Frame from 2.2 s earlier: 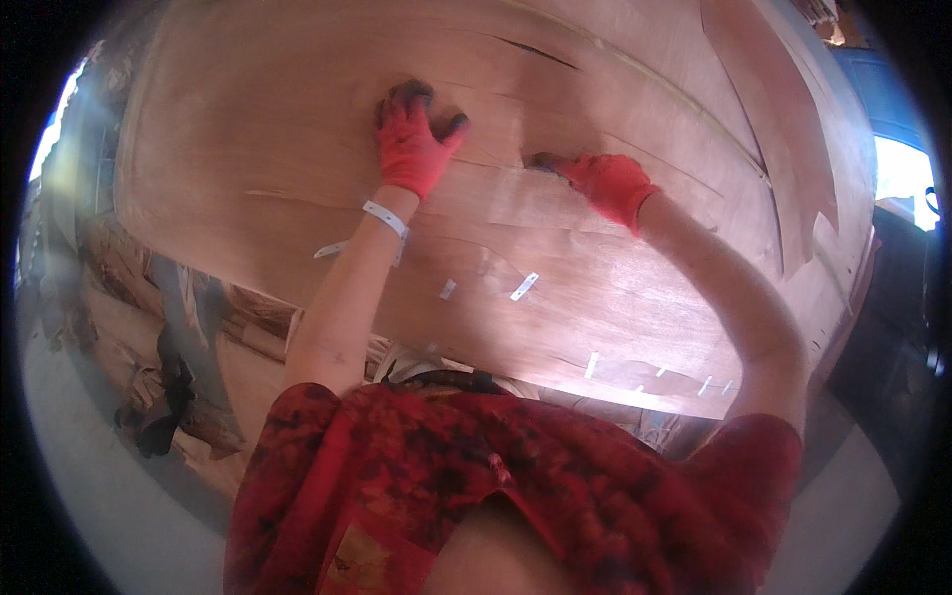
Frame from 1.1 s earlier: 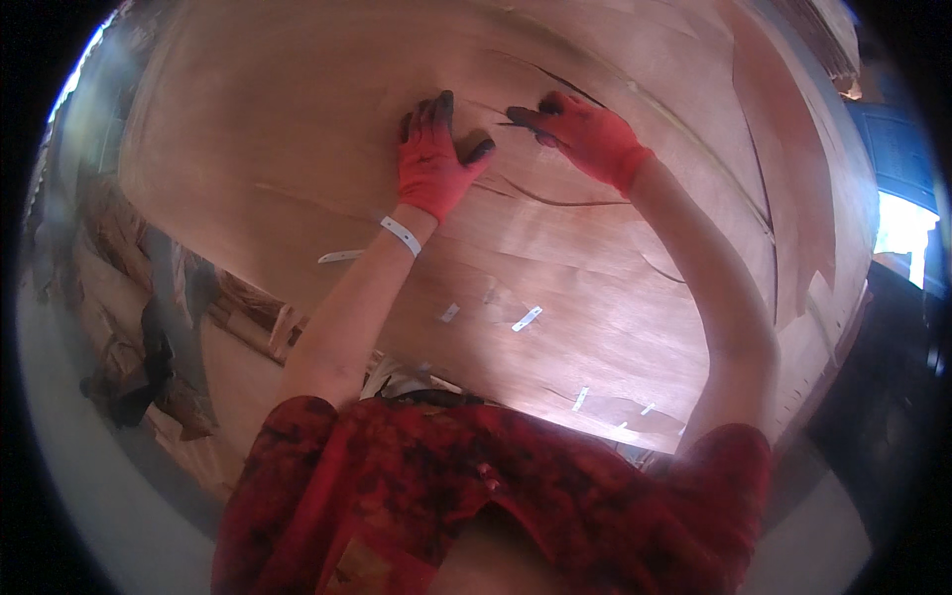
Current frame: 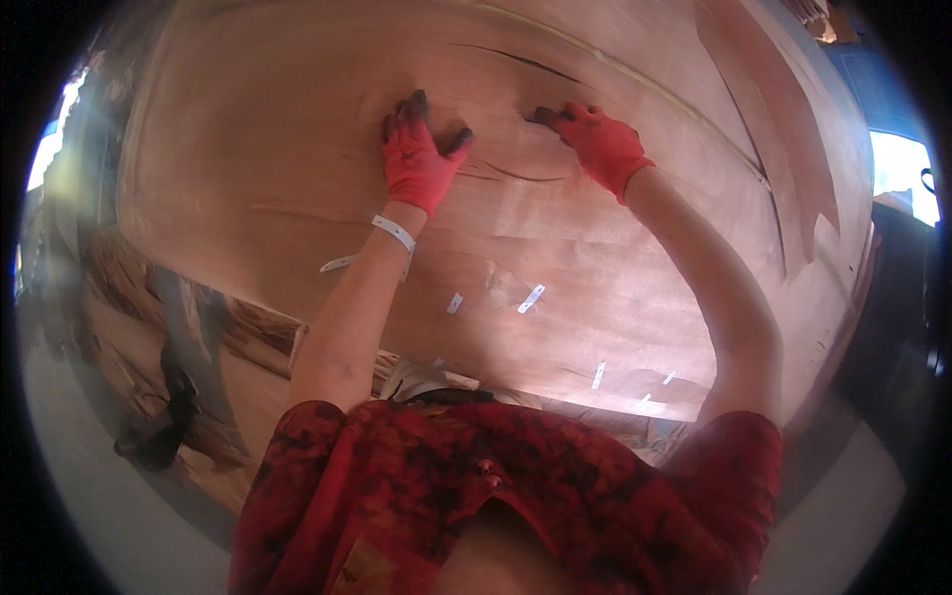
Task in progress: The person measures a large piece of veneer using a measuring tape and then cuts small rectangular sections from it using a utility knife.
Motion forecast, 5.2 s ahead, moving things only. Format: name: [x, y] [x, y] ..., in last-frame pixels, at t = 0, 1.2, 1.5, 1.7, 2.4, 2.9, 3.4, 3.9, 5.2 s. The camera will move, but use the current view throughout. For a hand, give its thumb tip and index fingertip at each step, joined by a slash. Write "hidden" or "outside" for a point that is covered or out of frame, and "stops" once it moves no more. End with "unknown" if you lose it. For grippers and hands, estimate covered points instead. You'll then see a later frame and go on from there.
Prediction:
green and yellow utility knife: [547, 119] [518, 140] [541, 155] stops
thin curved veneer scrap: hidden [669, 218] [669, 218] [655, 217] [575, 340] [642, 358] hidden hidden hidden
long white tape strip: [393, 232] [401, 225] [399, 228] [400, 223] [297, 294] [299, 295] [350, 335] [427, 289] [416, 171]
left hand: [469, 136]/[418, 93] [471, 133]/[424, 91] [467, 134]/[421, 94] [469, 132]/[424, 93] [251, 161]/[250, 141] [345, 175]/[357, 155] [477, 243]/[481, 219] [349, 238]/[393, 209] [414, 185]/[416, 189]
right hand: [579, 137]/[543, 117] [534, 159]/[526, 132] [643, 190]/[652, 140] [656, 191]/[656, 165] [627, 362]/[626, 345] [758, 365]/[784, 331] [361, 315]/[343, 301] [423, 295]/[402, 283] [487, 151]/[465, 138]

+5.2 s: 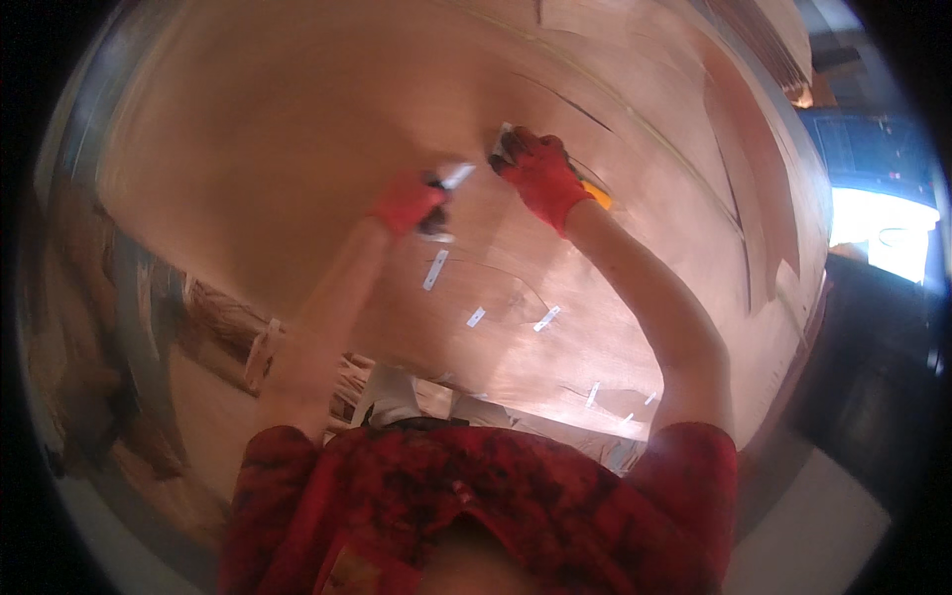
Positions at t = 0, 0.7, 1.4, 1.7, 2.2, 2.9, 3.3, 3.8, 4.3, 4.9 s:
green and yellow utility knife: [592, 192] [592, 192] [592, 192] [592, 192] [592, 192] [594, 205] [642, 276] stops
long white tape strip: [451, 181] [598, 229] [588, 223] [554, 207] [511, 246] [522, 177] [555, 168] [547, 178] [559, 174] [541, 140]
left hand: [448, 194]/[445, 199] [614, 214]/[613, 220] [584, 233]/[578, 238] [550, 220]/[548, 223] [534, 223]/[533, 230] [534, 175]/[531, 175] [570, 161]/[568, 167] [557, 175]/[553, 178] [548, 186]/[549, 188] [533, 144]/[534, 120]
right hand: [519, 176]/[499, 159] [654, 268]/[656, 240] [624, 237]/[605, 209] [621, 237]/[611, 206] [558, 232]/[541, 210] [592, 219]/[590, 202] [633, 229]/[629, 200] [577, 205]/[563, 159] [571, 187]/[565, 171] [583, 127]/[577, 109]

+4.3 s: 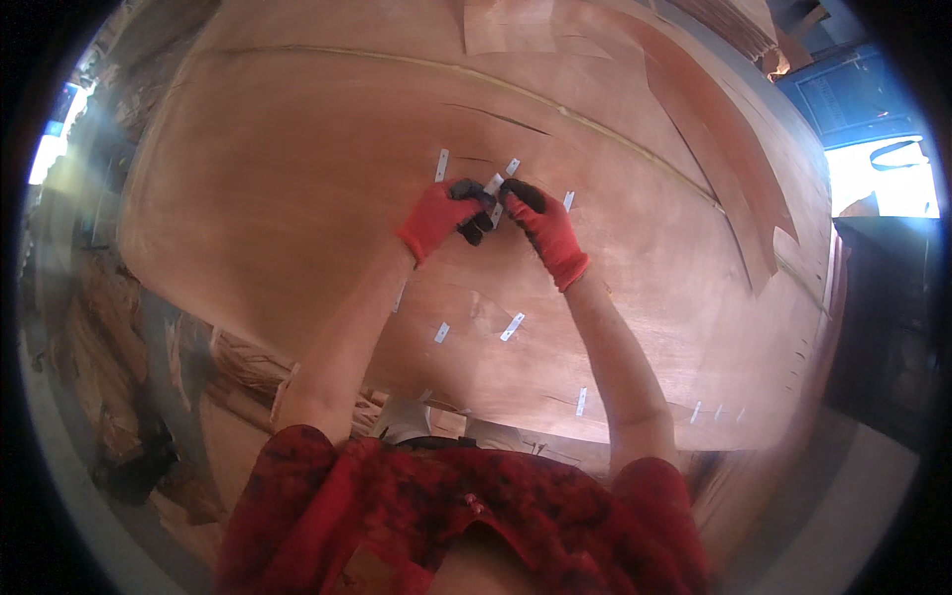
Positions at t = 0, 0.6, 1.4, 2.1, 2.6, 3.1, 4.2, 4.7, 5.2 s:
green and yellow utility knife: [566, 260] [566, 260] [566, 260] [566, 260] [562, 263] [566, 261] [591, 95] [530, 28] [700, 67]
long notched veneer sheet: [721, 134] [721, 134] [721, 134] [721, 134] [721, 134] [721, 134] [721, 134] [721, 134] [686, 115]
long white tape strip: [492, 187] [482, 162] [471, 258] [292, 313] [282, 323] [366, 253] [399, 251] [396, 245] [400, 243]
left hand: [481, 200]/[485, 202] [475, 167]/[472, 145] [422, 163]/[431, 156] [341, 184]/[318, 158] [330, 207]/[310, 178] [485, 168]/[491, 133] [495, 191]/[501, 148] [492, 193]/[493, 154] [497, 189]/[499, 148]
right hand: [504, 196]/[503, 184] [524, 140]/[516, 125] [444, 271]/[438, 255] [607, 267]/[621, 240] [571, 299]/[577, 268] [570, 310]/[577, 284] [597, 144]/[592, 129] [538, 53]/[530, 44] [707, 100]/[701, 93]

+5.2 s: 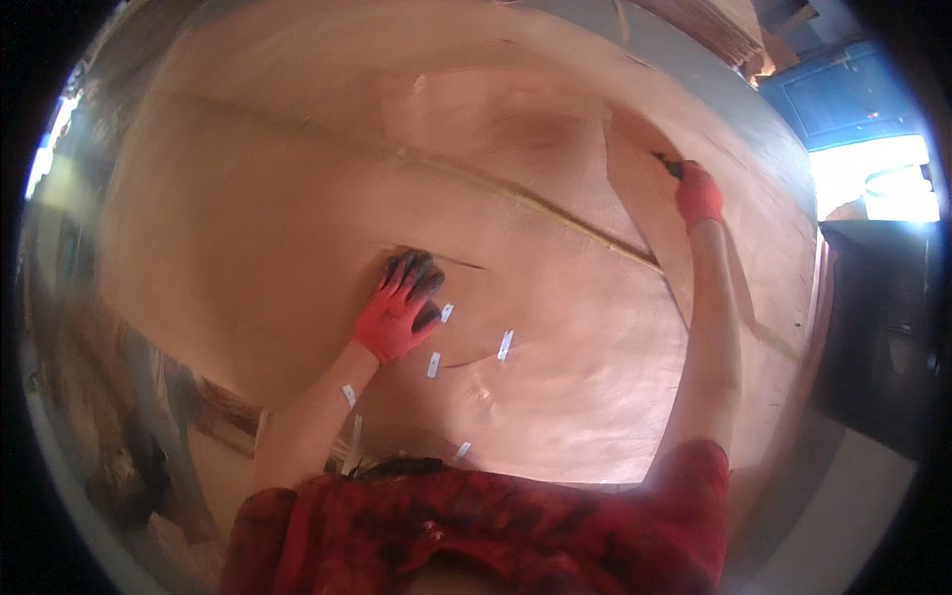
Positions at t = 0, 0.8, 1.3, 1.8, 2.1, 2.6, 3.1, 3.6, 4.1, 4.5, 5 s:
green and yellow utility knife: [672, 167] [586, 396] [606, 391] [575, 329] [598, 338] [544, 317] [542, 314] [574, 321] [465, 306] [392, 261] [414, 273]
long notched veneer sheet: [654, 186] [600, 319] [588, 325] [540, 278] [543, 283] [538, 293] [533, 291] [552, 300] [556, 291] stops
long white tape strip: [348, 394] [346, 378] [348, 259] [288, 328] [315, 336] [293, 352] [311, 358] [327, 372] [326, 362] [329, 365] [346, 364]
left hand: [436, 322]/[435, 277] [369, 224]/[417, 222] [448, 117]/[461, 122] [365, 193]/[365, 202] [373, 221]/[366, 237] [353, 226]/[353, 258] [378, 251]/[370, 217] [401, 266]/[396, 235] [377, 253]/[378, 230] [378, 252]/[370, 222] [398, 244]/[377, 224]
right hand: [680, 174]/[674, 161] [615, 366]/[612, 344] [632, 360]/[635, 337] [624, 313]/[616, 282] [627, 325]/[606, 310] [555, 309]/[553, 281] [562, 311]/[557, 284] [589, 319]/[585, 291] [473, 312]/[475, 266] [405, 269]/[399, 240] [443, 284]/[421, 256]

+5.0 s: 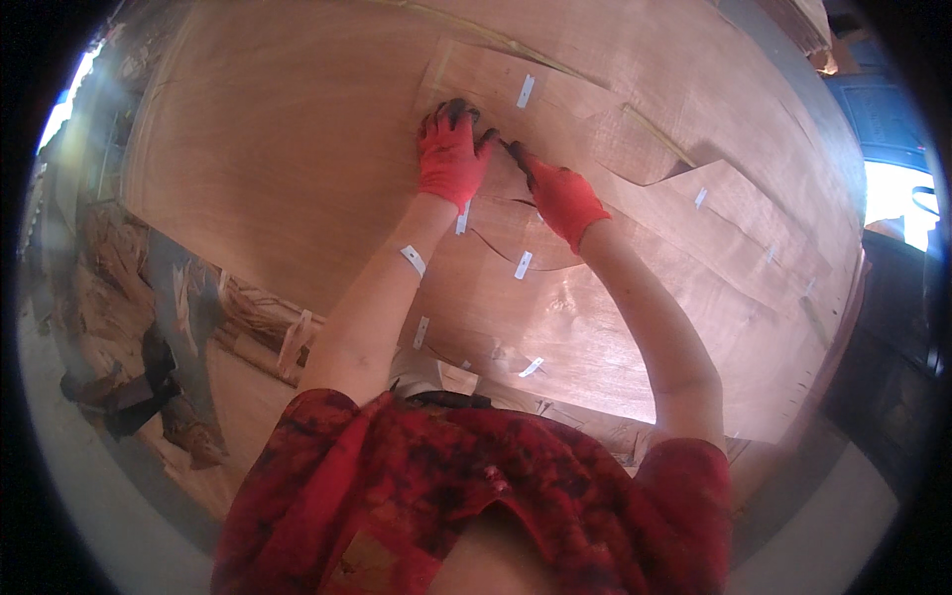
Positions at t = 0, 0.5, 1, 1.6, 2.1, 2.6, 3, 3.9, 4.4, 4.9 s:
green and yellow utility knife: [519, 159] [557, 179] [589, 189] [686, 227] [532, 119] [522, 123] [588, 153] [677, 245] [642, 131] [526, 153]
left hand: [493, 135]/[472, 110] [498, 140]/[468, 115] [494, 142]/[467, 116] [490, 141]/[465, 116] [495, 140]/[456, 93] [497, 141]/[462, 96] stops
right hand: [539, 182]/[518, 150] [575, 194]/[550, 166] [607, 201]/[585, 179] [704, 241]/[683, 217] [562, 128]/[526, 110] [552, 128]/[517, 119] [605, 161]/[574, 139] [682, 265]/[676, 232] [630, 162]/[632, 125] [559, 180]/[542, 160]

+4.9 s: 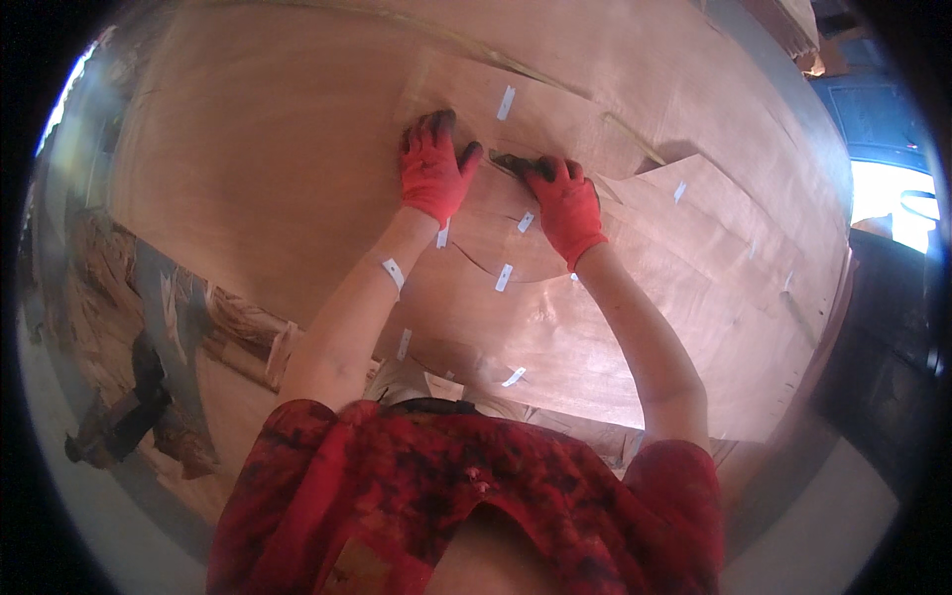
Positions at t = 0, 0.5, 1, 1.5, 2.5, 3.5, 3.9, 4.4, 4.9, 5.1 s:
green and yellow utility knife: [510, 164] [505, 165] [563, 193] stops
long notched veneer sheet: [699, 223] [699, 223] [720, 230] [750, 286] stops
short taped veneer offcut: [483, 101] [256, 112] [239, 117] stops
long white tape strip: [393, 272] [253, 262] [303, 340] [396, 298] [487, 204] [479, 173] [433, 170] [608, 216] hidden hidden
left hand: [480, 148]/[451, 111] [285, 120]/[266, 104] [391, 180]/[397, 164] [540, 240]/[540, 229] [477, 225]/[491, 221] [472, 160]/[481, 170] [428, 180]/[435, 189] [606, 224]/[606, 234] [620, 202]/[615, 215] [591, 236]/[586, 253]
right hand: [543, 191]/[526, 170] [540, 189]/[525, 169] [653, 228]/[667, 201] [576, 244]/[573, 206] [505, 188]/[507, 172] [504, 162]/[475, 145] [535, 159]/[509, 134] [652, 251]/[677, 222] [629, 234]/[630, 200] [619, 240]/[608, 211]

